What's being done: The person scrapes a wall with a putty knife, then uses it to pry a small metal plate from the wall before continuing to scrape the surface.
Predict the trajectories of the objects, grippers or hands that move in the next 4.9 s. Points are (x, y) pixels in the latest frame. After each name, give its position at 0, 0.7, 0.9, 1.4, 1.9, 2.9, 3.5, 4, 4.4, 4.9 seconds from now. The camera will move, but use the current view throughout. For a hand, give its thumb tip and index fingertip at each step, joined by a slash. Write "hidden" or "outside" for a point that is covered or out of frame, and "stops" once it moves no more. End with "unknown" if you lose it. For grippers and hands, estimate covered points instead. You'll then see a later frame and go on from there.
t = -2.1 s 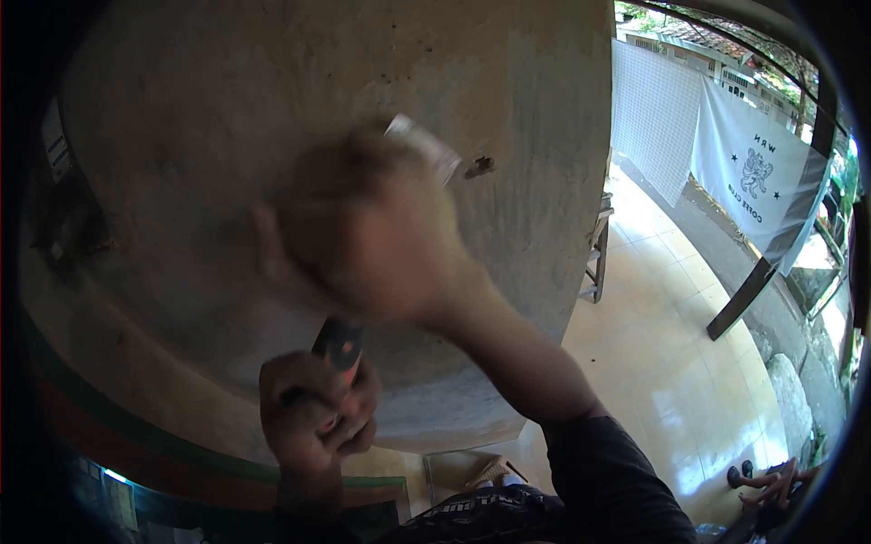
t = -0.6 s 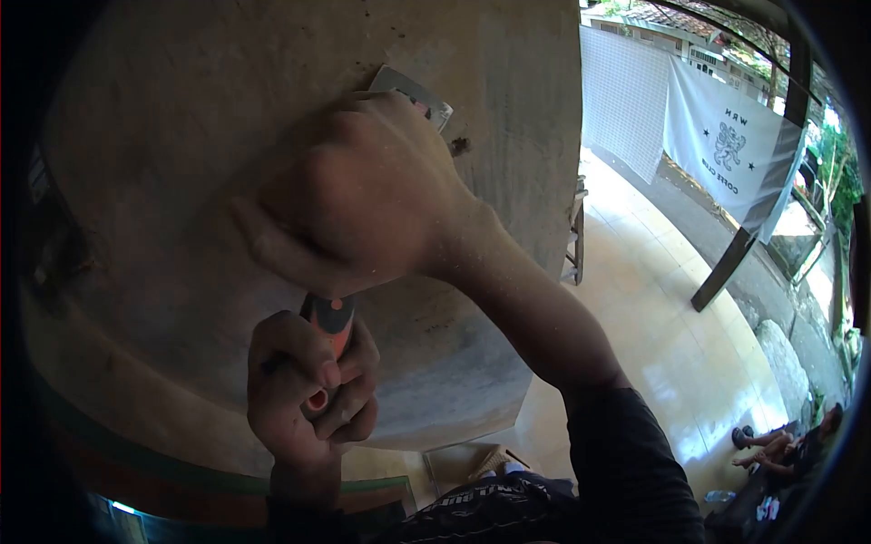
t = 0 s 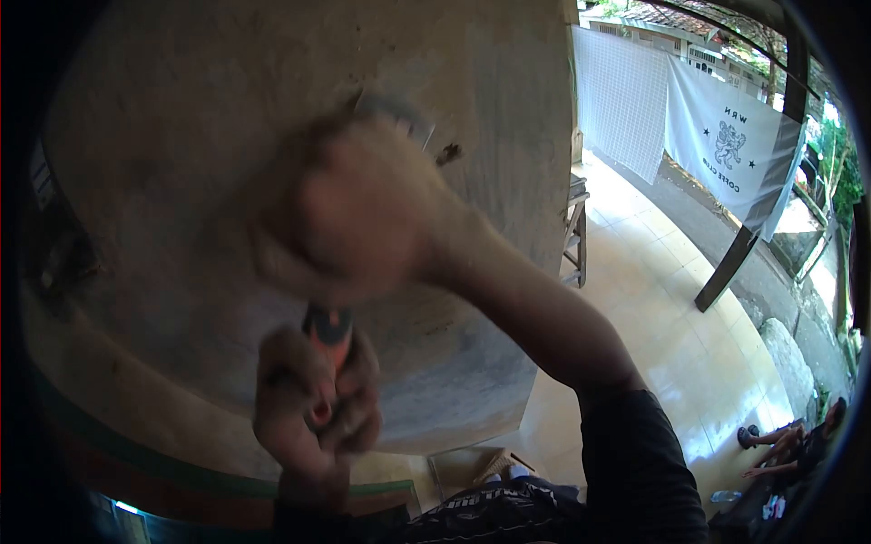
putty knife with black and orange handle: (348, 252) (361, 231) (354, 258) (383, 181) (373, 233) (368, 232) (364, 243) (372, 178) (347, 225) (357, 225)
left hand: (328, 385)/(319, 403) (323, 367)/(315, 390) (325, 380)/(324, 396) (329, 322)/(327, 350) (351, 352)/(337, 384) (332, 348)/(329, 374) (330, 353)/(323, 373) (325, 303)/(319, 330) (307, 347)/(303, 367) (318, 342)/(313, 373)
right hand: (274, 260)/(329, 242) (276, 231)/(331, 219) (277, 234)/(323, 218) (286, 177)/(338, 183) (286, 212)/(338, 211) (279, 195)/(345, 208) (278, 218)/(339, 217) (288, 165)/(340, 165) (272, 197)/(337, 205) (276, 192)/(341, 196)

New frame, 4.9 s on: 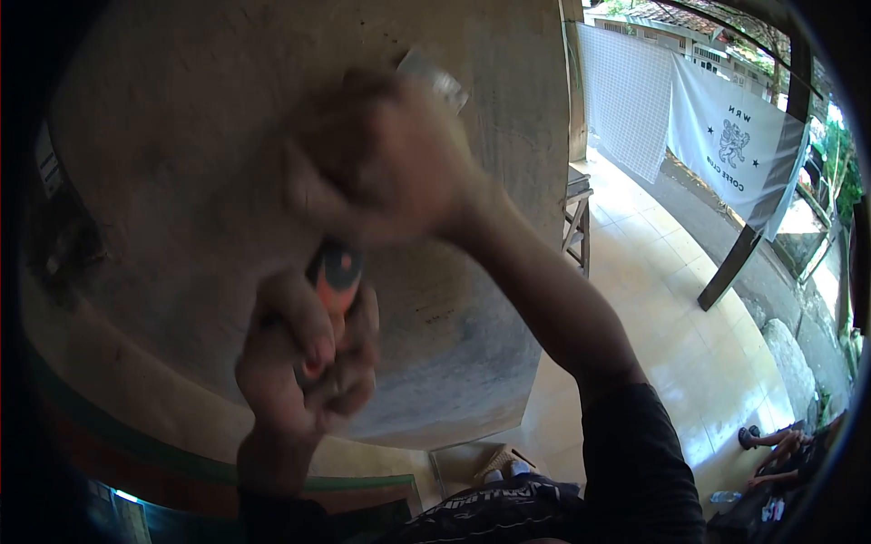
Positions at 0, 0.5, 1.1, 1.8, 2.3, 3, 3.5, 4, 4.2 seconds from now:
putty knife with black and orange handle: (362, 207) (353, 230) (358, 199) (335, 225) (347, 185) (529, 376) (587, 374) (533, 289) (530, 278)
left hand: (321, 319)/(315, 350) (313, 336)/(313, 365) (316, 303)/(312, 342) (306, 327)/(297, 352) (300, 300)/(296, 324) (513, 432)/(517, 434) (533, 440)/(558, 426) (554, 292)/(549, 276) (551, 287)/(537, 273)
right hand: (285, 175)/(346, 181) (287, 159)/(352, 181) (272, 151)/(334, 157) (258, 158)/(323, 169) (274, 144)/(336, 150) (539, 407)/(552, 372) (584, 391)/(567, 391) (552, 335)/(536, 290) (540, 328)/(519, 300)

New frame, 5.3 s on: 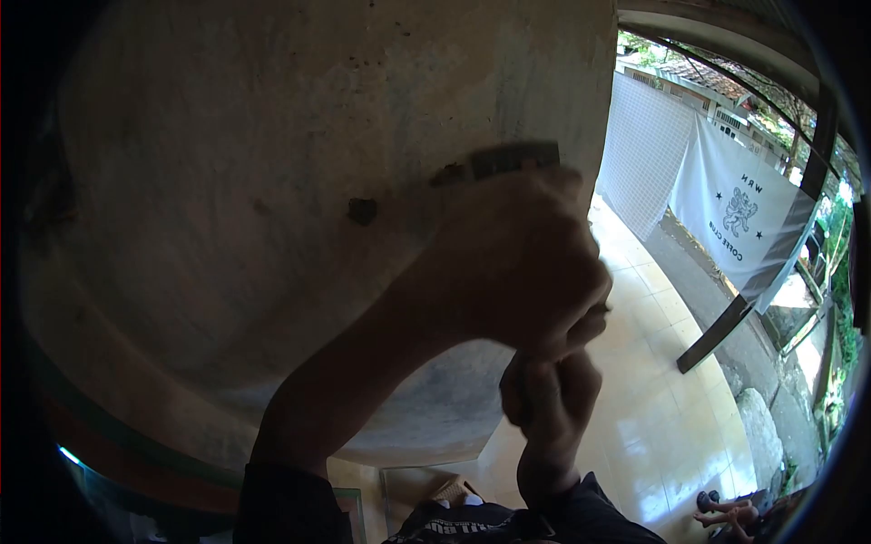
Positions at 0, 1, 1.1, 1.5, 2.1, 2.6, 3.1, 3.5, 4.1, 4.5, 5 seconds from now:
putty knife with black and orange handle: (531, 286) (532, 279) (525, 308) (522, 324) (527, 304) (537, 257) (512, 274) (491, 291) (492, 311) (466, 305) (457, 291)
left hand: (580, 304)/(551, 294) (563, 300)/(544, 292) (555, 309)/(539, 306) (566, 318)/(543, 320) (569, 301)/(547, 300) (584, 260)/(557, 257) (557, 270)/(528, 276) (533, 298)/(509, 299) (531, 310)/(507, 310) (506, 319)/(479, 315) (503, 296)/(480, 295)
right hand: (543, 356)/(525, 356) (542, 354)/(522, 348) (535, 367)/(516, 361) (534, 379)/(513, 368) (534, 366)/(512, 355) (560, 318)/(533, 321) (531, 347)/(510, 325) (513, 368)/(489, 347) (514, 381)/(481, 358) (492, 385)/(459, 362) (478, 375)/(448, 358)

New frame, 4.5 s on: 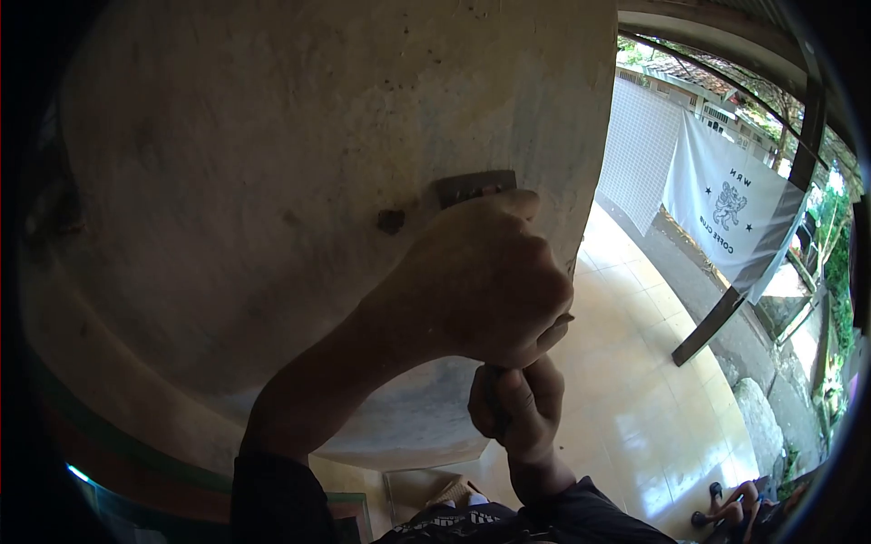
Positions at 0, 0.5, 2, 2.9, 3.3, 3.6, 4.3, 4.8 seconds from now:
putty knife with black and orange handle: (494, 302) (488, 289) (544, 263) (456, 352) (406, 358) (335, 275) (322, 192) (286, 189)
left hand: (528, 313)/(507, 310) (527, 293)/(509, 292) (584, 258)/(566, 255) (370, 394)/(384, 374) (398, 436)/(390, 387) (273, 379)/(280, 332) (201, 214)/(200, 194) (189, 224)/(191, 200)
right hand: (521, 370)/(488, 353) (511, 360)/(482, 348) (565, 325)/(535, 296) (472, 418)/(442, 372) (407, 413)/(406, 371) (315, 328)/(322, 283) (257, 136)/(308, 173) (246, 143)/(281, 166)

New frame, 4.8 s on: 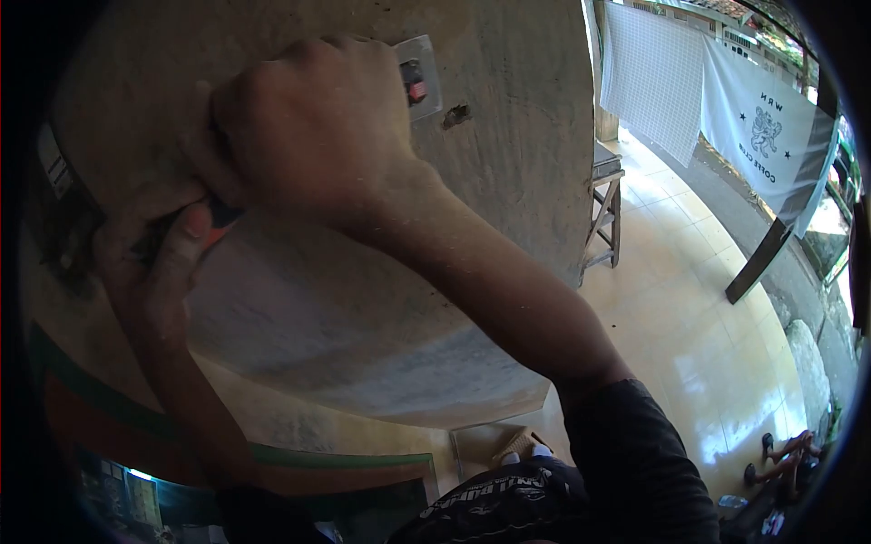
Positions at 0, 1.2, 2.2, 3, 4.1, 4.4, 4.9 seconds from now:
putty knife with black and orange handle: (279, 160) (383, 240) (355, 212) (387, 253) (439, 387) (365, 341) (379, 292)
left hand: (201, 209)/(202, 191) (360, 336)/(346, 312) (334, 288)/(315, 279) (379, 337)/(359, 324) (418, 417)/(422, 406) (369, 401)/(352, 376) (401, 368)/(364, 338)
right hand: (236, 134)/(272, 143) (314, 280)/(375, 241) (292, 230)/(341, 216) (331, 275)/(375, 255) (476, 387)/(472, 390) (474, 433)/(482, 437) (521, 429)/(531, 431)

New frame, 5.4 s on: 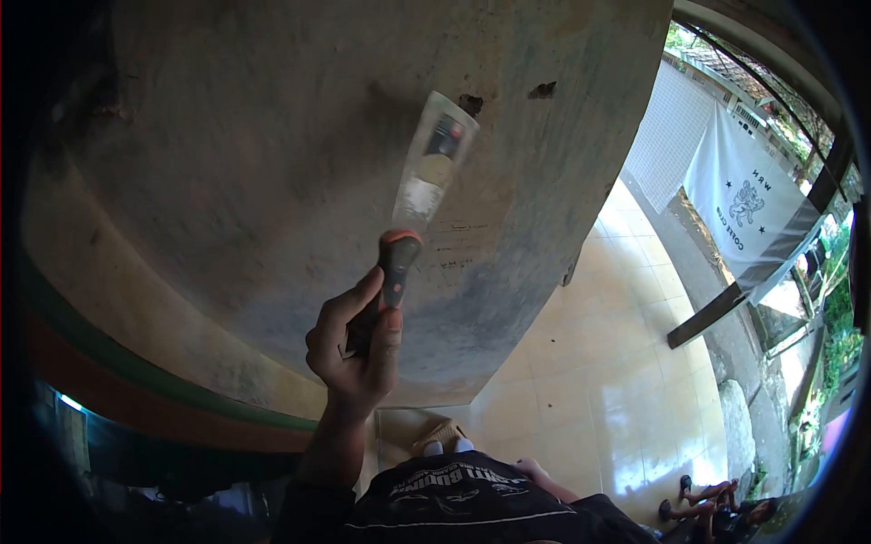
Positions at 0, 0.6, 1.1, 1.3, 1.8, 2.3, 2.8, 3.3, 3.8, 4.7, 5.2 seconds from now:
putty knife with black and orange handle: (404, 228) (458, 261) (367, 229) (389, 162) (364, 201) (401, 104) (375, 173) (384, 213) (404, 213) (402, 224) (471, 287)
left hand: (398, 309)/(376, 271) (416, 308)/(411, 278) (343, 296)/(352, 268) (350, 258)/(365, 239) (326, 273)/(345, 261) (337, 186)/(358, 177) (350, 260)/(357, 243) (370, 295)/(367, 262) (397, 296)/(365, 235) (389, 296)/(368, 240) (448, 335)/(445, 313)
right hand: (507, 465)/(513, 467) (510, 456)/(519, 445) (509, 470)/(518, 460) (506, 456)/(507, 456) (515, 457)/(506, 453) (501, 455)/(494, 452) (500, 453)/(502, 443) (503, 454)/(498, 451) (505, 451)/(498, 448) (512, 456)/(504, 455) (496, 393)/(484, 387)

